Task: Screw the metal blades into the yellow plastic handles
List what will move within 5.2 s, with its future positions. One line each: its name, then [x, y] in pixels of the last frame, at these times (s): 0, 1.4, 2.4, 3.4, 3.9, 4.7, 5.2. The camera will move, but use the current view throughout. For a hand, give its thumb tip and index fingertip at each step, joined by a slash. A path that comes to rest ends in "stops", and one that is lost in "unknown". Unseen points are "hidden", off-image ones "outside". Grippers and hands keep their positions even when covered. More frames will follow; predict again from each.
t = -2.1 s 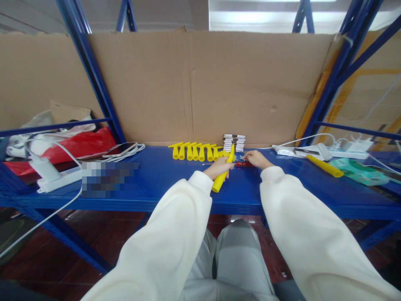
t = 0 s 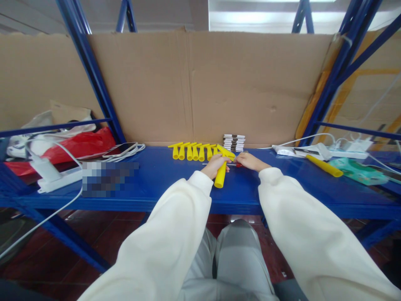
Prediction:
yellow plastic scraper handle: [222, 168] [221, 169] [214, 163] [202, 167] stops
red-handled screwdriver: [234, 166] [234, 166] [234, 166] [237, 164] [240, 156] stops
left hand: [230, 160]/[229, 156] [230, 162]/[228, 155] [218, 153]/[214, 145] [207, 159]/[203, 148] stops
right hand: [235, 159]/[233, 165] [240, 155]/[237, 160] [241, 157]/[238, 162] [243, 167]/[241, 164] [245, 160]/[244, 157] stops

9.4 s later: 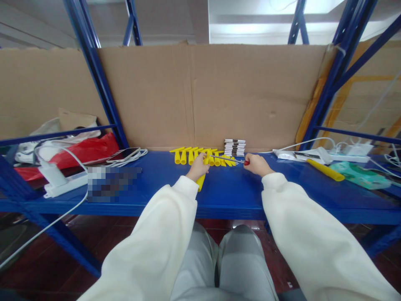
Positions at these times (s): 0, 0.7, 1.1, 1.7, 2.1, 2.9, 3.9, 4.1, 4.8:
yellow plastic scraper handle: [202, 174] [202, 174] [202, 174] [205, 171] [214, 169] [216, 170] [214, 170] [214, 171] [236, 163]
red-handled screwdriver: [239, 161] [239, 161] [241, 159] [235, 170] stops
left hand: [209, 165]/[208, 155] [208, 165]/[208, 155] [208, 165]/[208, 155] [211, 160]/[211, 148] [222, 166]/[227, 154] [223, 168]/[230, 157] [221, 166]/[226, 155] [221, 166]/[226, 155] [241, 156]/[244, 153]
right hand: [246, 164]/[245, 163] [246, 165]/[245, 164] [248, 163]/[245, 162] [244, 172]/[240, 171] [234, 165]/[232, 163] [230, 160]/[230, 162] [246, 163]/[247, 167] [246, 163]/[245, 164] [251, 155]/[251, 153]

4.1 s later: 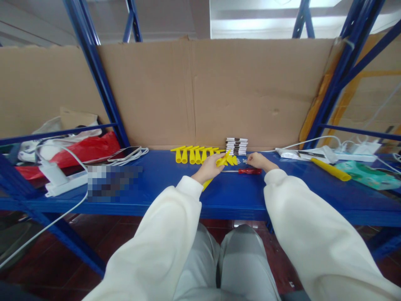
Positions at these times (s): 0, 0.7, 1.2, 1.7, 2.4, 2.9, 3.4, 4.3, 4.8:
yellow plastic scraper handle: [216, 170] [238, 162] [212, 152] [212, 157] [216, 165] [216, 165] stops
left hand: [223, 166]/[228, 154] [244, 155]/[246, 152] [217, 151]/[228, 143] [216, 159]/[226, 148] [221, 167]/[234, 164] [220, 167]/[233, 162] [220, 166]/[233, 162] [223, 166]/[233, 155] [223, 163]/[229, 155]
right hand: [248, 162]/[247, 163] [253, 154]/[253, 152] [252, 161]/[246, 163] [248, 162]/[244, 166] [245, 162]/[237, 163] [234, 161]/[234, 163] [250, 157]/[253, 160] [237, 159]/[228, 156] [236, 157]/[231, 158]

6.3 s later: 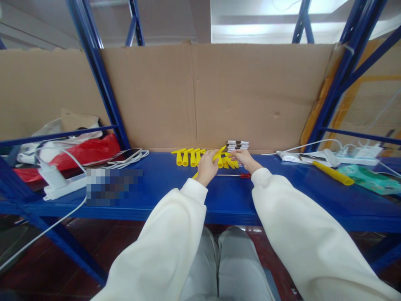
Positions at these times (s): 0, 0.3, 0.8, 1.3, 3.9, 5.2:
yellow plastic scraper handle: [210, 161] [210, 163] [213, 166] [229, 149] [196, 157] hidden
yellow plastic scraper handle: [332, 173] [332, 173] [332, 173] [332, 173] [327, 159] [225, 153]
black and white card sleeve: [330, 158] [330, 158] [330, 158] [330, 158] hidden [207, 147]
left hand: [215, 158]/[219, 150] [217, 160]/[222, 152] [218, 165]/[223, 155] [218, 159]/[219, 150] [198, 156]/[201, 150] [201, 153]/[200, 151]
right hand: [228, 153]/[230, 153] [226, 157]/[225, 158] [225, 156]/[225, 153] [247, 141]/[245, 143] [321, 163]/[323, 159] [229, 159]/[226, 150]

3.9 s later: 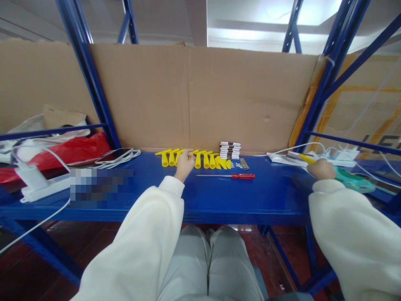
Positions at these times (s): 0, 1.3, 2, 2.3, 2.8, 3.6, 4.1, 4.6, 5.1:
yellow plastic scraper handle: [310, 161] [216, 154] [209, 157] [206, 159] [205, 161] [184, 156] [193, 159] [195, 165] [195, 166]
black and white card sleeve: hidden [200, 148] [207, 153] [205, 154] [206, 154] [209, 161] [233, 149] [231, 143] [229, 142]
left hand: [191, 157]/[194, 151] [195, 154]/[193, 152] [208, 156]/[206, 154] [203, 153]/[200, 151] [202, 150]/[201, 151] [188, 150]/[184, 149] [194, 153]/[186, 142] [199, 160]/[195, 151] [201, 161]/[197, 151]
right hand: [306, 165]/[308, 161] [222, 160]/[219, 151] [215, 164]/[215, 152] [216, 159]/[216, 153] [215, 158]/[219, 163] [218, 153]/[222, 160] [244, 149]/[247, 150] [241, 145]/[242, 141] [235, 142]/[237, 138]

